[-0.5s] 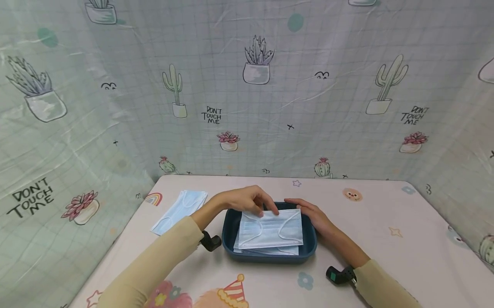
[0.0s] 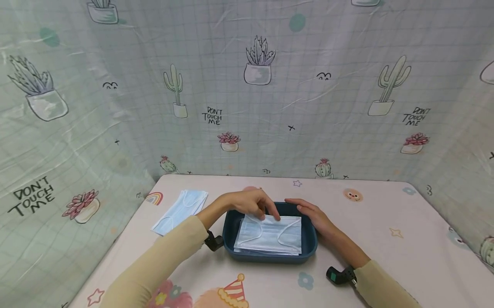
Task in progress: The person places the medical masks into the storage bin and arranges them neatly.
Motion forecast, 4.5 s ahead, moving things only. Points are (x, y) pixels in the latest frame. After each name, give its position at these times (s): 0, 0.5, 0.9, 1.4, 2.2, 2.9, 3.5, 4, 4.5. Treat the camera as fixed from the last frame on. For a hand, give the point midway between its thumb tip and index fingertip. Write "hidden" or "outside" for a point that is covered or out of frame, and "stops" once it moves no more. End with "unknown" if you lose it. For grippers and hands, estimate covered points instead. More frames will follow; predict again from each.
left hand: (270, 221) (269, 221) (267, 221) (267, 222) (267, 217) (237, 191) (186, 188) (168, 196) (159, 202)

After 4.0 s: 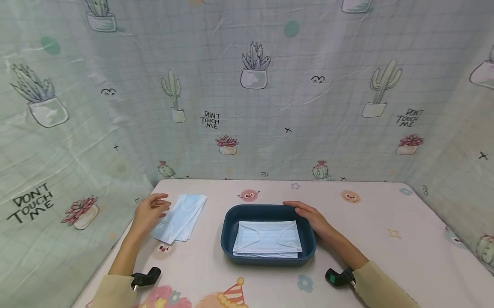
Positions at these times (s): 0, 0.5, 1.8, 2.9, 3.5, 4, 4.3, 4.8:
left hand: (166, 200) (157, 206) (161, 218) (156, 215) (165, 217) stops

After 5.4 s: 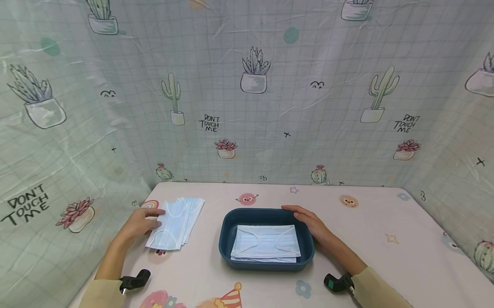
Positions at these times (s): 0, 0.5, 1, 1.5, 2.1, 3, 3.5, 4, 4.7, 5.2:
light blue medical mask: (168, 224) (169, 218) (172, 209) (177, 203) (188, 202) (204, 205) (218, 211) (231, 215) (251, 217) (260, 221)
left hand: (160, 220) (159, 214) (160, 206) (163, 201) (174, 200) (191, 200) (205, 204) (220, 206) (244, 203) (258, 205)

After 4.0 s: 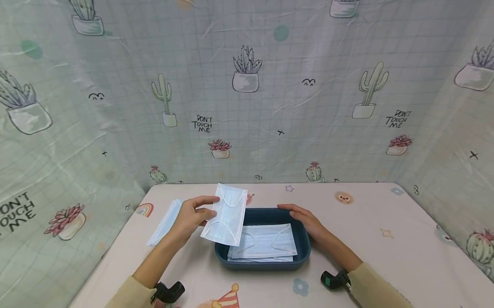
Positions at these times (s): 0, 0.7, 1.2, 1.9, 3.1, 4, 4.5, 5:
light blue medical mask: (225, 215) (245, 216) (255, 220) (262, 229) (262, 236) stops
left hand: (214, 206) (238, 202) (252, 204) (264, 214) (268, 223) (266, 227) stops

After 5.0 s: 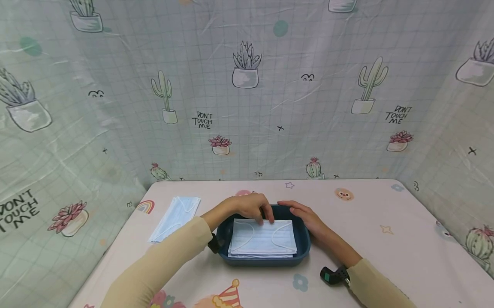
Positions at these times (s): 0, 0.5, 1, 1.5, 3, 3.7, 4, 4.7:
left hand: (265, 224) (265, 222) (265, 219) (264, 212) (167, 198) (163, 214) (164, 217) (160, 218)

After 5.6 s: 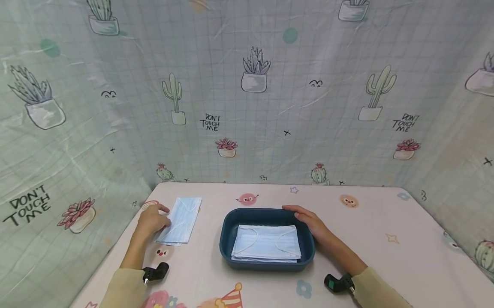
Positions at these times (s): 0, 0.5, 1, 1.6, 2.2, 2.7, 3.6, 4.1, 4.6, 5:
light blue medical mask: (181, 220) (182, 220) (182, 221) (182, 213) (190, 203) (202, 197) (225, 205) (231, 208) (244, 217) (254, 224)
left hand: (165, 219) (165, 218) (167, 215) (170, 210) (178, 199) (188, 193) (213, 199) (220, 201) (235, 207) (246, 210)

